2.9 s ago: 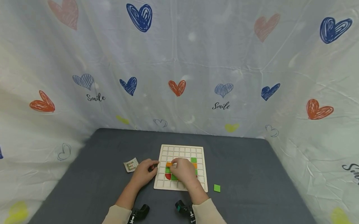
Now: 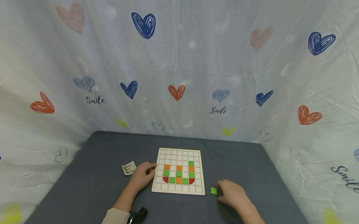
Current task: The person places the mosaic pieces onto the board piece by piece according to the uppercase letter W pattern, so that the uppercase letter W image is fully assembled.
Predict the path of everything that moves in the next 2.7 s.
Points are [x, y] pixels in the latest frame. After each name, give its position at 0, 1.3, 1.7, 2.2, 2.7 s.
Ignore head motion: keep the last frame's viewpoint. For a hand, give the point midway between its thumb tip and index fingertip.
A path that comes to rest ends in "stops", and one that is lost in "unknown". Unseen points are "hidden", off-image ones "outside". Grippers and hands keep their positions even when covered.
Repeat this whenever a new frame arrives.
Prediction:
green square tile: [214, 191] [197, 173] [182, 164] [168, 162] [166, 161]
right hand: [216, 196] [197, 175] [182, 165] [168, 163] [166, 164]

